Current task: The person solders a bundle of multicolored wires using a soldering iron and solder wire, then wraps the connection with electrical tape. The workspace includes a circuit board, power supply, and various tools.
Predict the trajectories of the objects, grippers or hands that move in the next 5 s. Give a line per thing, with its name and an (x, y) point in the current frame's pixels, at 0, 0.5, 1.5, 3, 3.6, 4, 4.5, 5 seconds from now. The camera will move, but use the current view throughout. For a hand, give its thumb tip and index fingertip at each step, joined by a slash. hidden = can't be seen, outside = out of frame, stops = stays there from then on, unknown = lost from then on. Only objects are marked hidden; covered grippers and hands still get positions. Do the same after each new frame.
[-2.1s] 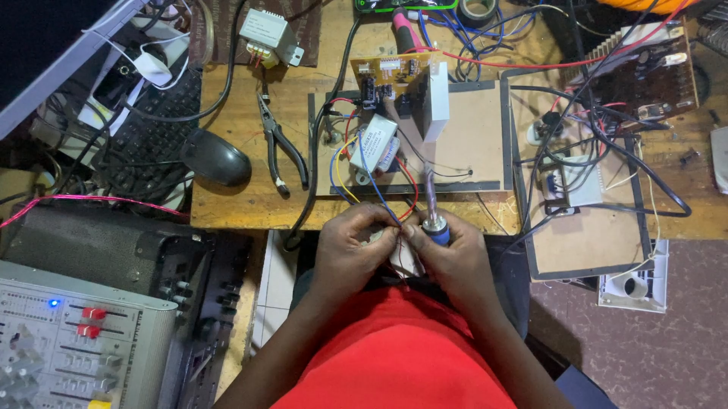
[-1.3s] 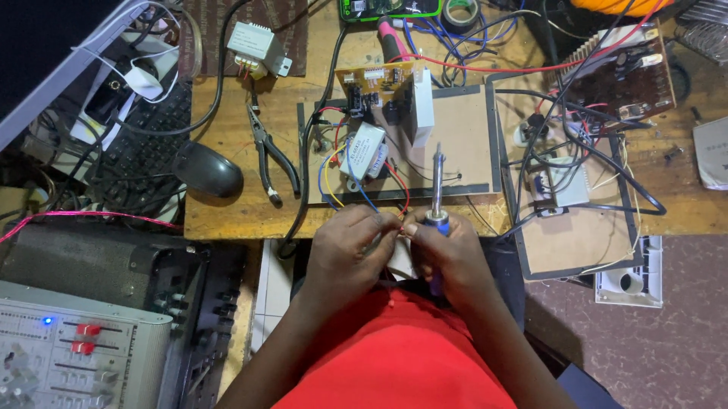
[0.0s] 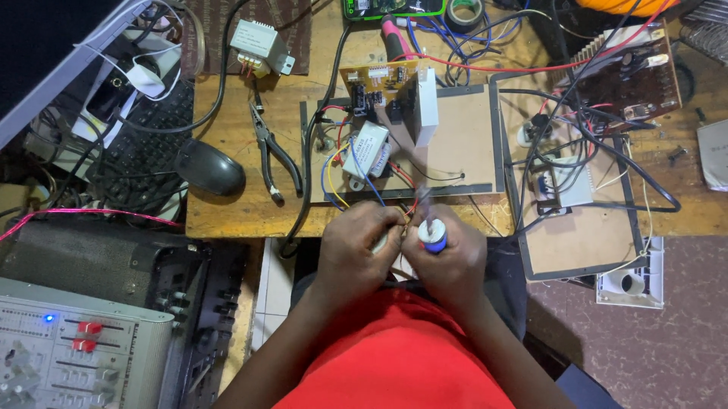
blue-handled soldering iron: (431, 231) (439, 224) (432, 263) (425, 271) stops
white solder wire spool: (379, 242) (355, 255) (351, 277) (344, 252) stops
bundle of multicolored wires: (392, 209) (391, 223) (367, 225) (371, 229) stops
left hand: (401, 225)/(407, 222) (361, 228)/(364, 222) (379, 275)/(378, 276) (371, 240)/(371, 245) (370, 240)/(369, 248) (371, 239)/(372, 244) stops
right hand: (417, 223)/(417, 226) (411, 231)/(413, 226) (404, 274)/(403, 267) (425, 283)/(424, 266) stops

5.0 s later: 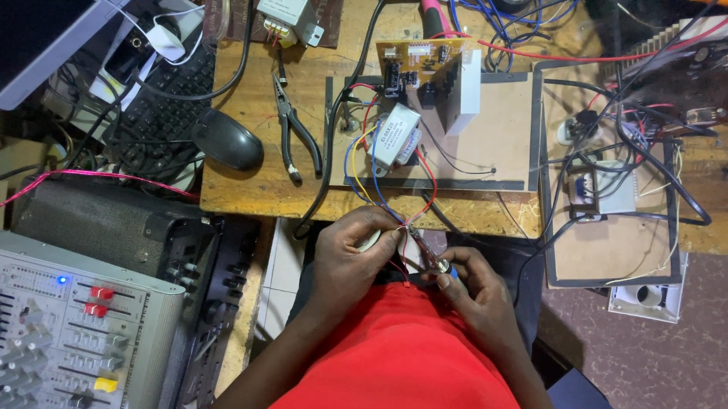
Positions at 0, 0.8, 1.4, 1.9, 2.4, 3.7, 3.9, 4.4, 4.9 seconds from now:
blue-handled soldering iron: (444, 266) (504, 256) (474, 252) (448, 243) (442, 259) (434, 223) (437, 225) stops
white solder wire spool: (367, 241) (299, 228) (336, 229) (351, 221) (347, 249) (350, 254) (358, 255) (358, 257) (364, 262)
bundle of multicolored wires: (396, 220) (383, 218) (383, 218) (384, 216) (377, 222) (393, 217) (395, 216) stops
left hand: (397, 229)/(398, 237) (321, 219)/(325, 213) (361, 219)/(359, 214) (375, 211)/(373, 199) (366, 225)/(379, 222) (378, 248)/(380, 241) (387, 248)/(392, 240) (391, 246)/(391, 245) (388, 244)/(386, 245)
right hand: (440, 277)/(439, 261) (488, 278)/(499, 252) (461, 279)/(470, 249) (437, 266)/(445, 243) (420, 275)/(423, 260) (405, 236)/(409, 233) (404, 237)/(410, 231) (406, 240)/(411, 238) (408, 237)/(412, 238)

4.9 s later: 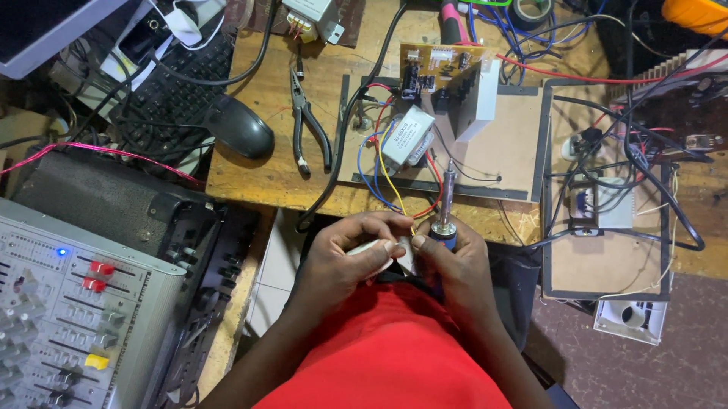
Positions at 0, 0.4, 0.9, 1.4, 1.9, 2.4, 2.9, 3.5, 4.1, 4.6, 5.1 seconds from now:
blue-handled soldering iron: (444, 229) (453, 246) (434, 268) (430, 272) (432, 273) (433, 272) (433, 272) (449, 245) (434, 205) (423, 203) (447, 234)
white solder wire spool: (369, 257) (357, 249) (355, 244) (356, 246) (357, 245) (363, 245) (368, 251) (322, 221) (359, 237) (345, 231) (345, 237)
bundle of multicolored wires: (404, 212) (392, 212) (391, 213) (391, 215) (394, 215) (397, 214) (398, 213) (389, 215) (389, 208) (386, 209) (395, 211)
left hand: (394, 241)/(391, 242) (382, 240)/(383, 245) (383, 235)/(386, 238) (386, 238)/(386, 244) (389, 237)/(389, 245) (394, 238)/(395, 244) (399, 234)/(394, 247) (350, 214)/(349, 216) (387, 218)/(389, 219) (375, 221)/(375, 222) (371, 225)/(373, 228)
right hand: (413, 236)/(415, 239) (446, 262)/(446, 241) (432, 283)/(429, 261) (430, 286)/(431, 264) (432, 286)/(431, 266) (434, 288)/(434, 266) (432, 286)/(432, 263) (442, 256)/(446, 241) (393, 216)/(411, 194) (391, 216)/(404, 194) (421, 229)/(428, 219)

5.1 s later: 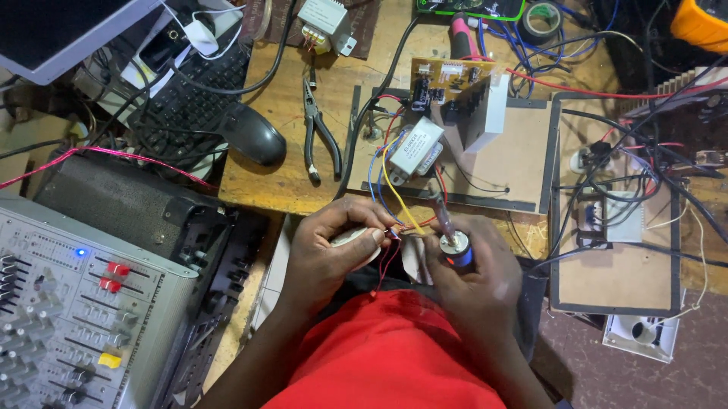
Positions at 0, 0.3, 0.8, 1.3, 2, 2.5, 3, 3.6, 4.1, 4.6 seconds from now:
blue-handled soldering iron: (455, 244) (438, 253) (447, 245) (455, 239) (442, 246) (455, 261) (433, 254) (455, 249) (448, 278) (438, 275)
white solder wire spool: (355, 244) (367, 243) (376, 246) (375, 257) (371, 254) (357, 251) (367, 258) (357, 248) (371, 253) (368, 255)
left hand: (381, 234)/(382, 236) (396, 234)/(396, 234) (406, 244)/(394, 241) (388, 250)/(403, 245) (413, 248)/(403, 257) (386, 244)/(377, 253) (396, 250)/(388, 263) (383, 238)/(381, 246) (395, 244)/(389, 258) (386, 245)/(383, 259)
right hand: (430, 238)/(436, 229) (411, 246)/(417, 232) (421, 237)/(419, 235) (434, 235)/(434, 226) (420, 238)/(422, 237) (431, 267)/(440, 252) (410, 246)/(420, 237) (434, 255)/(444, 232) (448, 288)/(454, 268) (439, 287)/(446, 265)

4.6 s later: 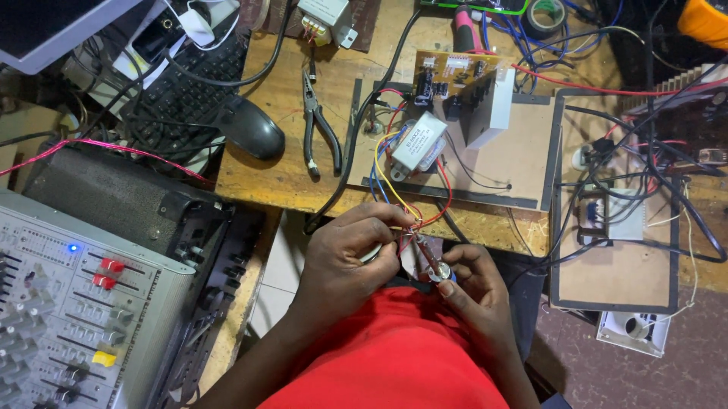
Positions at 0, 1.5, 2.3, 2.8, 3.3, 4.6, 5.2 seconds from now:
blue-handled soldering iron: (440, 272) (436, 273) outside outside outside hidden hidden
white solder wire spool: (371, 252) (375, 254) (338, 244) (287, 188) (331, 147) (318, 143) (318, 143)
black electrical tape roll: (545, 17) (545, 17) (545, 17) (545, 17) (545, 17) (441, 286) (441, 275)
left hand: (390, 241)/(386, 256) (400, 240)/(392, 259) (360, 225)/(361, 227) (289, 175)/(286, 137) (339, 160)/(345, 112) (450, 306)/(458, 262) (457, 303)/(461, 251)
right hand: (441, 284)/(448, 262) (438, 285)/(442, 266) outside outside outside (461, 317)/(470, 287) (472, 286)/(468, 266)

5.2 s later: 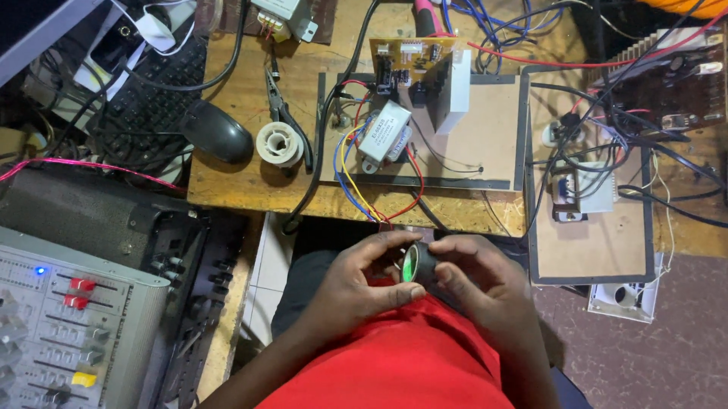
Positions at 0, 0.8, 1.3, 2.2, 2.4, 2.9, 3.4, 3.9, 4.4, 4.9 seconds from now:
black electrical tape roll: (417, 265) (401, 292) (400, 274) (441, 206) (453, 214) (438, 211) (422, 209) (406, 205) hidden hidden
bundle of multicolored wires: (380, 217) (380, 217) (380, 217) (394, 201) (396, 197) (387, 213) (382, 215) (384, 214) (380, 221) (374, 208)
left hand: (422, 291)/(424, 240) (417, 318)/(409, 276) (401, 302)/(393, 258) (320, 186)/(316, 184) (310, 199)/(314, 184) (385, 216)/(378, 201) (342, 235)/(325, 190) (381, 226)/(379, 207) (378, 235)/(375, 217) (371, 235)/(364, 232)
right hand: (439, 273)/(434, 254) (428, 300)/(432, 305) (405, 284)/(402, 254) (452, 209)/(456, 208) (461, 216)/(464, 217) (411, 236)/(403, 232) (437, 203)/(432, 215) (397, 229)/(394, 231) (395, 222)/(383, 210) (372, 213)/(371, 211)

